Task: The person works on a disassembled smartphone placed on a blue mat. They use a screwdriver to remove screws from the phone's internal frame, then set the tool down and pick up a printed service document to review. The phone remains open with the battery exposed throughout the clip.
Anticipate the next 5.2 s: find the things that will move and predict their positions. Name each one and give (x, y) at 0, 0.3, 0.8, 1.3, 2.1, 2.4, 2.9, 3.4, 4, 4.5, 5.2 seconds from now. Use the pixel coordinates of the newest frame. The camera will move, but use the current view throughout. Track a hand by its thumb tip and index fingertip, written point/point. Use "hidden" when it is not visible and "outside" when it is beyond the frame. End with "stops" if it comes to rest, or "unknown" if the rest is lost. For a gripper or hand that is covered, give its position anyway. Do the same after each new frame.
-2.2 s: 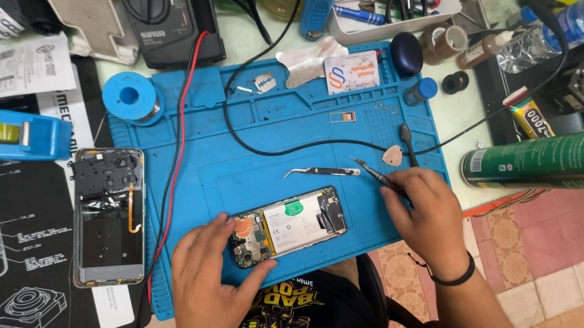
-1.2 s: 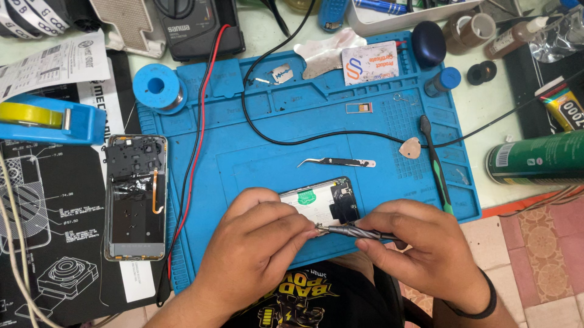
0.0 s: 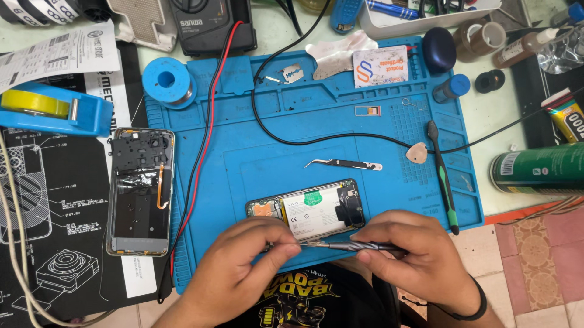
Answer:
silver precision screwdriver: (358, 246) (353, 249) (353, 247) (360, 254) (384, 198) (376, 198) (367, 198) (360, 198) (395, 188) (397, 188) (402, 187)
left hand: (295, 252)/(289, 248) (291, 257)/(287, 252) (287, 254)/(284, 251) (309, 268)/(299, 238) (361, 271)/(362, 222) (363, 271)/(364, 222) (363, 268)/(365, 220) (358, 268)/(364, 222) (365, 270)/(375, 218) (366, 268)/(377, 217) (367, 275)/(375, 220)
right hand: (361, 255)/(361, 238) (356, 259)/(355, 241) (358, 256)/(357, 239) (375, 264)/(370, 247) (398, 210)/(409, 201) (396, 212)/(391, 200) (393, 216)/(407, 212) (394, 219)/(391, 208) (400, 200)/(411, 186) (400, 197)/(418, 187) (409, 201)/(421, 185)

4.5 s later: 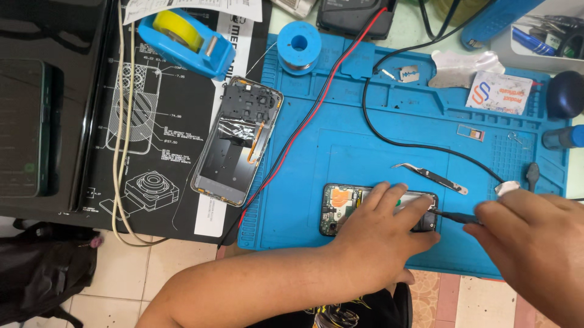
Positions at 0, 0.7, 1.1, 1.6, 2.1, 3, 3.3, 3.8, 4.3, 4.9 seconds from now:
silver precision screwdriver: (465, 218) (466, 219) (497, 246) (494, 255) (490, 250) (464, 248) (494, 232) (480, 212) (475, 209) (452, 199)
left hand: (407, 284)/(436, 240) (406, 291)/(434, 241) (429, 243)/(434, 229) (436, 249)/(426, 249) (441, 238)/(430, 233) (419, 232)/(422, 228) (411, 241)/(412, 191) (413, 285)/(422, 216) (415, 288)/(420, 216) (419, 277)/(416, 195)
right hand: (464, 228)/(490, 224) (469, 235)/(489, 223) (506, 261)/(515, 244) (499, 262)/(504, 247) (492, 257)/(499, 245) (477, 253)/(473, 248) (511, 248)/(519, 231) (499, 226)/(508, 219) (489, 219)/(496, 209) (464, 211)/(495, 204)

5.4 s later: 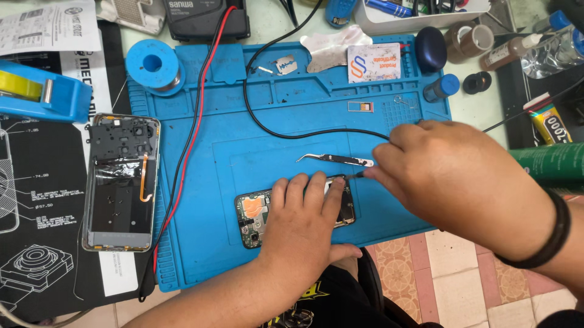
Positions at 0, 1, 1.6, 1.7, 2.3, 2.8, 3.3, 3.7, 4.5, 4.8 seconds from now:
silver precision screwdriver: (361, 174) hidden hidden (354, 175) (373, 205) (375, 209) (377, 213) (387, 222) (413, 226) (392, 234)
left hand: (359, 259)/(336, 180) (351, 256)/(329, 181) (351, 255)/(330, 182) (351, 247)/(331, 182) (331, 229)/(333, 212) (314, 226)/(309, 217) (315, 229)/(311, 220) (322, 237)/(318, 229) (342, 272)/(330, 202) (347, 277)/(341, 202)
right hand: (373, 178)/(396, 165) (363, 180)/(380, 171) (378, 191)/(373, 176) (372, 187)/(376, 172) (391, 202)/(395, 203) (393, 210)/(396, 206) (390, 219)/(399, 209) (405, 238)/(411, 213) (426, 242)/(434, 215) (404, 250)/(418, 239)

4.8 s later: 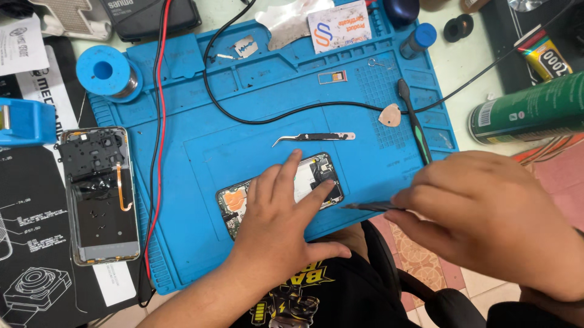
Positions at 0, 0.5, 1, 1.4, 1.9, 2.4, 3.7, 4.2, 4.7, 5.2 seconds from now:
silver precision screwdriver: (383, 206) (352, 202) (340, 201) hidden hidden hidden (362, 187) (359, 188) (358, 198) (360, 198)
left hand: (346, 255)/(329, 182) (340, 247)/(329, 186) (336, 243)/(328, 184) (335, 240)/(327, 185) (318, 251)/(327, 187) (309, 241)/(327, 185) (331, 237)/(322, 172) (306, 208)/(298, 190) (307, 214)/(305, 205) (306, 214)/(308, 202)
right hand: (397, 220)/(410, 207) (384, 218)/(387, 211) (371, 214)/(350, 189) (372, 215)/(347, 188) (385, 222)/(374, 206) (407, 239)/(359, 206) (379, 203)/(386, 187) (375, 196)/(383, 179) (367, 202)/(373, 192) (369, 202)/(374, 194)

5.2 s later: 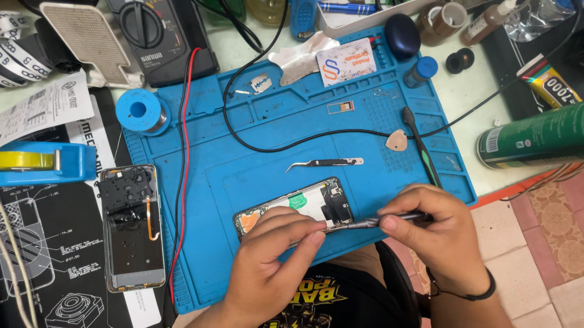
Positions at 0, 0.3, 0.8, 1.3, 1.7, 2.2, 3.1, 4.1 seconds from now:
silver precision screwdriver: (372, 222) (375, 222) (406, 210) (382, 219) (381, 218) (373, 218) (367, 220) (357, 219)
left hand: (320, 239)/(321, 228) (320, 237)/(320, 227) (335, 261)/(314, 205) (361, 268)/(339, 213) (360, 267)/(339, 212) (359, 269)/(339, 213) (360, 270)/(348, 217) (359, 271)/(344, 216)
right hand: (382, 225)/(386, 216) (384, 225)/(386, 214) (424, 222)/(425, 202) (408, 236)/(405, 219) (411, 243)/(401, 222) (403, 236)/(421, 224) (423, 242)/(402, 230) (403, 241)/(385, 220)

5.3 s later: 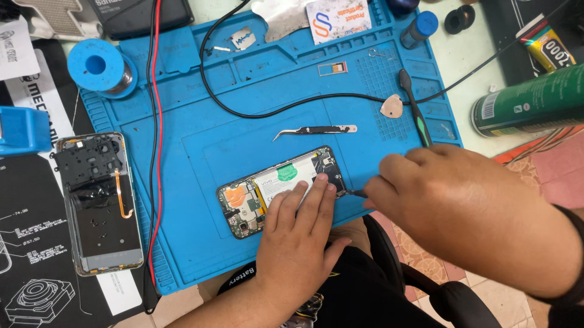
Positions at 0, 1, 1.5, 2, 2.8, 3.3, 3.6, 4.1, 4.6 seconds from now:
silver precision screwdriver: (360, 193) (354, 193) (386, 197) (380, 207) (385, 205) (408, 179) (374, 174) (363, 175) (346, 176)
left hand: (345, 241)/(329, 186) (346, 240)/(329, 186) (330, 213)/(322, 203) (324, 222)/(319, 213) (322, 222)/(315, 214) (344, 234)/(324, 187) (346, 236)/(332, 190) stops
right hand: (402, 207)/(399, 191) (399, 211)/(389, 198) (409, 211)/(410, 186) (392, 219)/(397, 197) (400, 219)/(404, 198) (429, 193)/(429, 171) (391, 186)/(409, 176) (384, 184)/(393, 177) (384, 192)/(380, 182)

